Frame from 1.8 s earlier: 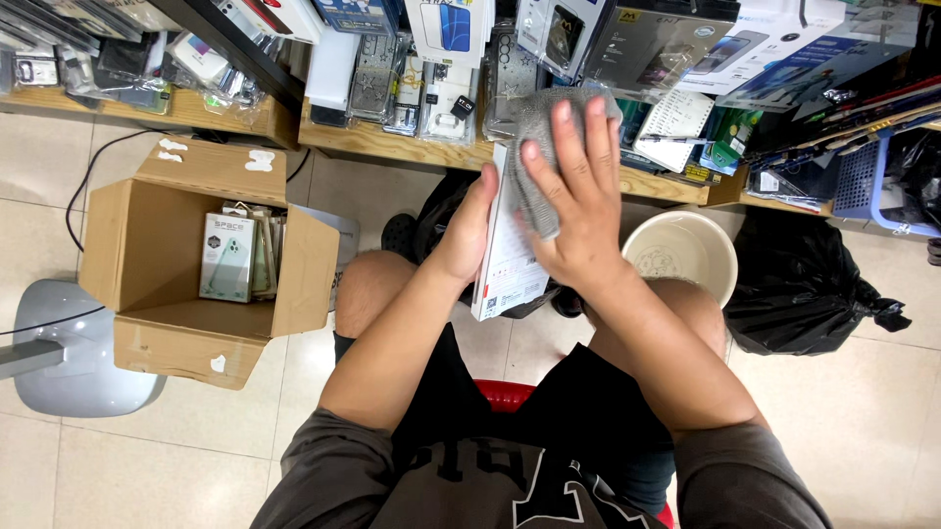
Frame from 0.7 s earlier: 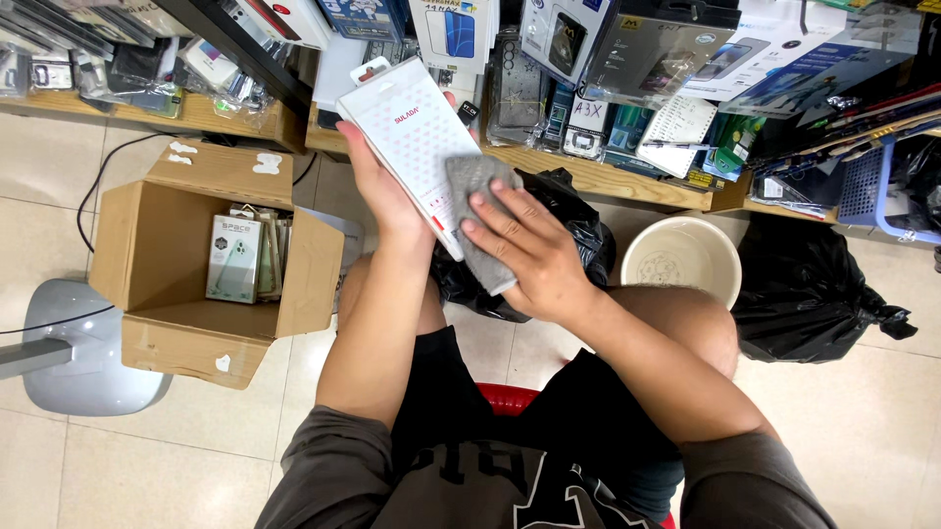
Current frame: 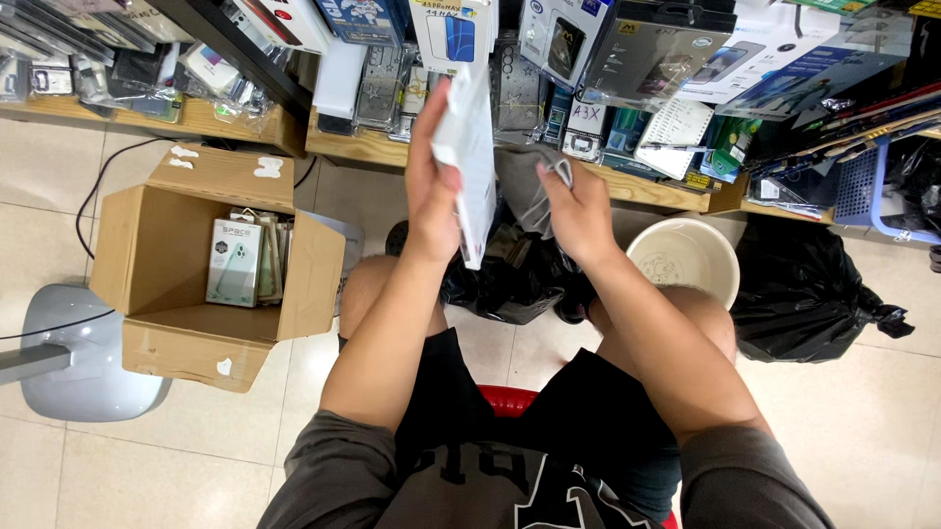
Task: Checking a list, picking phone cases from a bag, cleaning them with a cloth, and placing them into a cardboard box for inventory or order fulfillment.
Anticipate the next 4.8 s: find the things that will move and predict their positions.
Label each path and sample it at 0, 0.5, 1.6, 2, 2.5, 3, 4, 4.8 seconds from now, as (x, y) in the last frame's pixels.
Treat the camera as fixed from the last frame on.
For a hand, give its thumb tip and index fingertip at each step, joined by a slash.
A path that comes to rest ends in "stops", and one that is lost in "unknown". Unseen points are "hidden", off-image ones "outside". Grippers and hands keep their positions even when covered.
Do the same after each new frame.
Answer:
gray cleaning cloth: (529, 184) (588, 167) (560, 195) (605, 173) (619, 162) (572, 192) (581, 185) (578, 203)
boxed yellow two-lens phone case: (468, 165) (532, 168) (489, 151) (524, 196) (524, 182) (519, 178) (506, 172) (326, 149)
left hand: (437, 170)/(436, 82) (565, 220)/(518, 110) (533, 181)/(471, 92) (526, 166)/(484, 102) (496, 140)/(516, 125) (494, 143)/(514, 127) (472, 135)/(494, 126) (289, 163)/(286, 133)
right hand: (551, 170)/(542, 177) (599, 162)/(581, 142) (555, 175)/(545, 149) (586, 138)/(588, 127) (650, 128)/(639, 138) (552, 192)/(554, 127) (576, 162)/(593, 110) (577, 158)/(575, 135)

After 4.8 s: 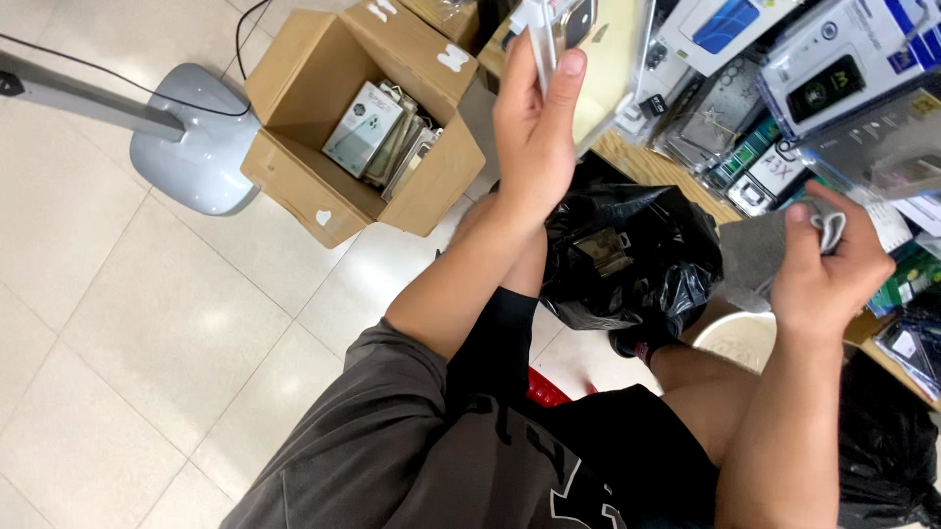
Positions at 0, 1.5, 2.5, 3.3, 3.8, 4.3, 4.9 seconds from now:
gray cleaning cloth: (765, 253) (731, 218) (757, 228) (679, 241) (790, 241) (754, 246) hidden
boxed yellow two-lens phone case: (595, 66) (412, 159) (412, 159) (412, 159) (412, 159) (412, 159) hidden
small spiral notebook: (884, 223) (884, 223) (884, 223) (864, 241) (888, 142) (868, 155) (883, 220)
ballpoint pen: (900, 256) (900, 256) (900, 256) (933, 226) outside (932, 222) outside
left hand: (571, 60)/(575, 28) (383, 108)/(384, 90) (746, 215)/(805, 147) (715, 213)/(736, 226) (866, 149)/(864, 176) (814, 181)/(820, 187) (808, 237)/(813, 241)
right hand: (800, 209)/(813, 185) (764, 184)/(764, 173) (843, 269)/(884, 269) (865, 268)/(856, 266) (893, 220)/(915, 201) (810, 209)/outside (797, 260)/outside

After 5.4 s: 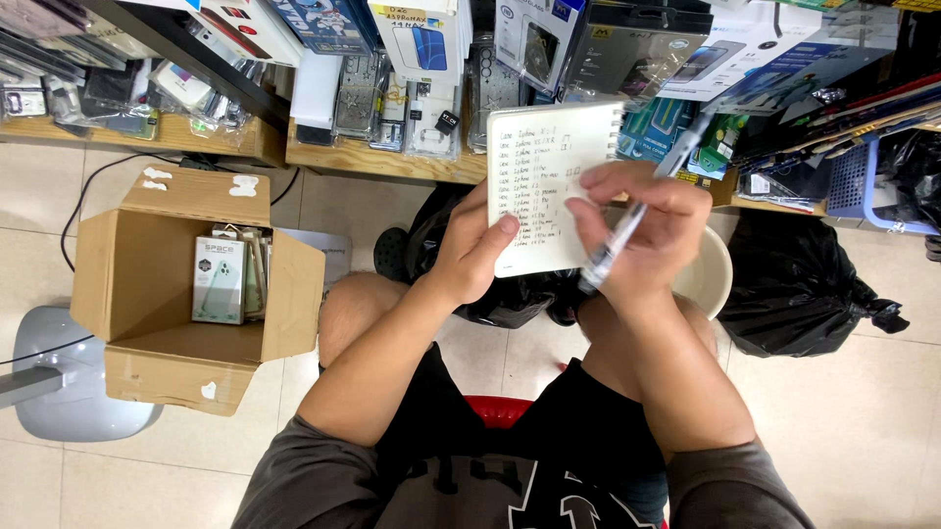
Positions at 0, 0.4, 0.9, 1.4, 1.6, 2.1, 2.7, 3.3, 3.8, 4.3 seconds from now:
small spiral notebook: (553, 188) (557, 214) (553, 226) (551, 233) (551, 233) (549, 234) (549, 233) (548, 234) (548, 234) (518, 196)
ballpoint pen: (644, 203) (643, 265) (635, 272) (627, 265) (626, 265) (625, 265) (629, 264) (626, 264) (628, 262) (644, 216)
left hand: (515, 213)/(544, 213) (520, 250)/(549, 230) (523, 245)/(551, 227) (523, 250)/(548, 236) (522, 251)/(547, 237) (522, 247)/(546, 238) (523, 244)/(545, 240) (524, 246)/(543, 237) (528, 245)/(546, 241) (488, 201)/(517, 181)
right hand: (562, 203)/(632, 180) (595, 229)/(609, 209) (565, 232)/(581, 230) (566, 217)/(575, 232) (566, 215)/(576, 227) (565, 216)/(574, 231) (570, 212)/(580, 230) (567, 210)/(578, 233) (572, 208)/(581, 230) (602, 155)/(598, 145)

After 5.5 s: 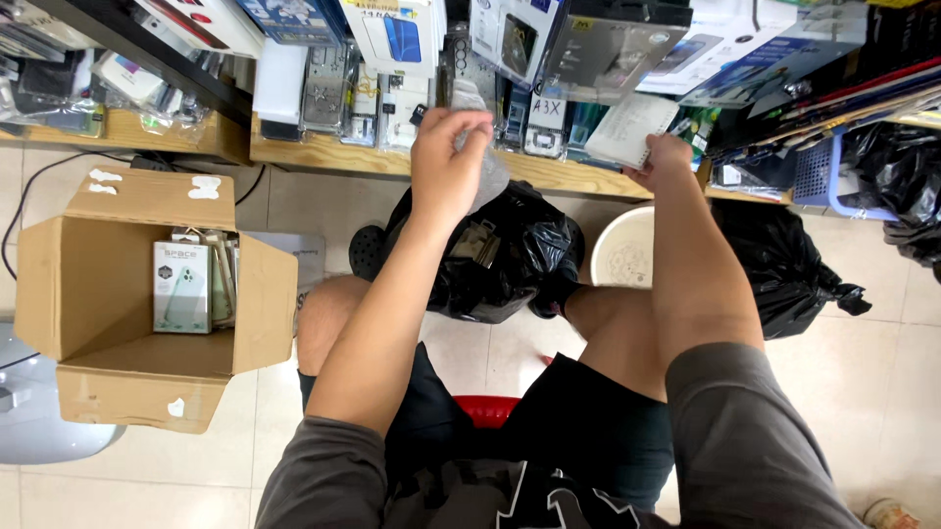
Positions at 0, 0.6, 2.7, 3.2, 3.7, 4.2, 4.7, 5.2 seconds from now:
gray cleaning cloth: (482, 165) (464, 162) hidden (547, 130) (567, 128) (584, 159) (558, 445) outside
boxed yellow three-lens phone case: hidden hidden (495, 225) (495, 225) (499, 207) (506, 350) outside outside
left hand: (487, 128)/(494, 121) (467, 132)/(477, 126) (510, 299)/(502, 265) (515, 305)/(508, 304) (487, 214)/(476, 230) (427, 302)/(436, 302) (417, 427)/(459, 394) outside
right hand: (650, 136)/(655, 138) (639, 140)/(654, 118) unknown

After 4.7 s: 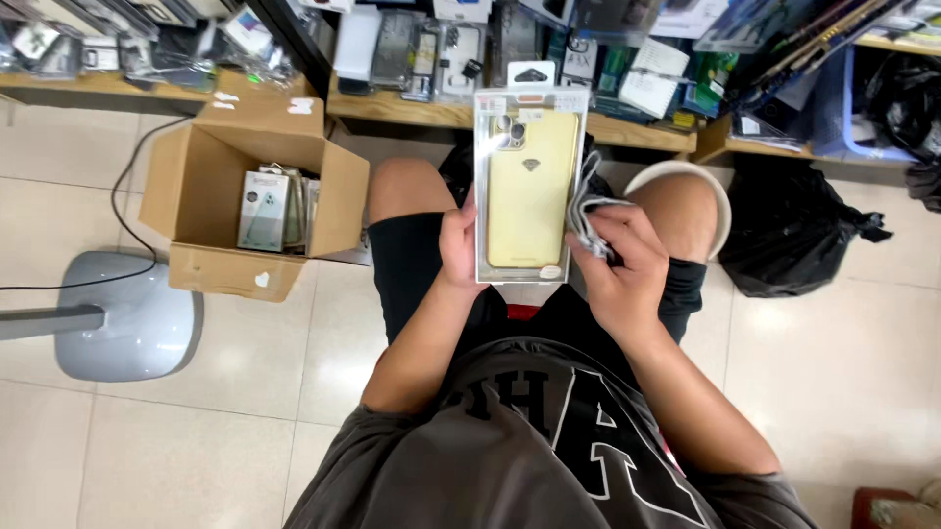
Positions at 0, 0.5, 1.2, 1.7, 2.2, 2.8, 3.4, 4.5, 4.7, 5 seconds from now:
gray cleaning cloth: (588, 213) (623, 250) (531, 368) (516, 317) (492, 416) (526, 349) (487, 423) (541, 388) (595, 405) (521, 412)
boxed yellow three-lens phone case: (526, 185) (520, 306) (541, 379) (514, 439) (505, 409) (516, 483) (464, 518) (505, 514) (517, 486) (526, 466)
left hand: (476, 199)/(508, 182) (473, 278)/(554, 238) (495, 349)/(552, 323) (477, 332)/(552, 332) (459, 336)/(534, 315) (477, 375)/(549, 328) (407, 360)/(522, 344) (461, 403)/(539, 337) (462, 393)/(545, 336) (482, 367)/(539, 345)
right hand: (567, 233)/(581, 221) (615, 270)/(625, 257) (490, 414)/(473, 363) (506, 358)/(486, 312) (485, 454)/(446, 432) (496, 388)/(492, 351) (499, 449)/(458, 427) (518, 410)/(525, 372) (588, 412)/(584, 369) (509, 424)/(496, 396)

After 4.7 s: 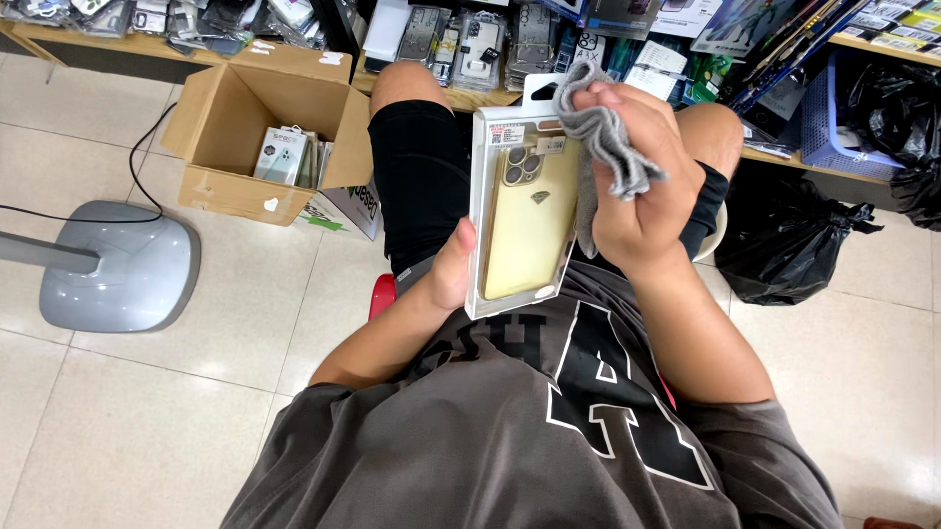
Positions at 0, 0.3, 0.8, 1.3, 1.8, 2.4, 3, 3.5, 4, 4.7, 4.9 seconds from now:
gray cleaning cloth: (606, 147) (532, 172) (615, 130) (662, 138) (628, 143) (577, 116) (643, 146) (498, 188) (570, 169) (470, 197) (463, 229)
boxed yellow three-lens phone case: (526, 206) (533, 228) (535, 204) (561, 183) (540, 186) (515, 160) (487, 153) (509, 125) (474, 116) (455, 103) (422, 95)
left hand: (467, 224)/(551, 197) (487, 223)/(544, 217) (487, 236)/(548, 194) (557, 259)/(553, 173) (543, 225)/(533, 162) (518, 200)/(516, 145) (494, 200)/(478, 119) (452, 161)/(516, 146) (471, 135)/(456, 67) (459, 127)/(444, 65) (420, 98)/(407, 48)
right hand: (598, 153)/(596, 106) (519, 187)/(508, 152) (616, 117)/(619, 82) (644, 143)/(640, 110) (615, 153)/(597, 150) (582, 126)/(572, 72) (680, 134)/(669, 113) (469, 255)/(446, 205) (603, 167)/(592, 168) (484, 225)/(458, 191) (477, 253)/(446, 226)

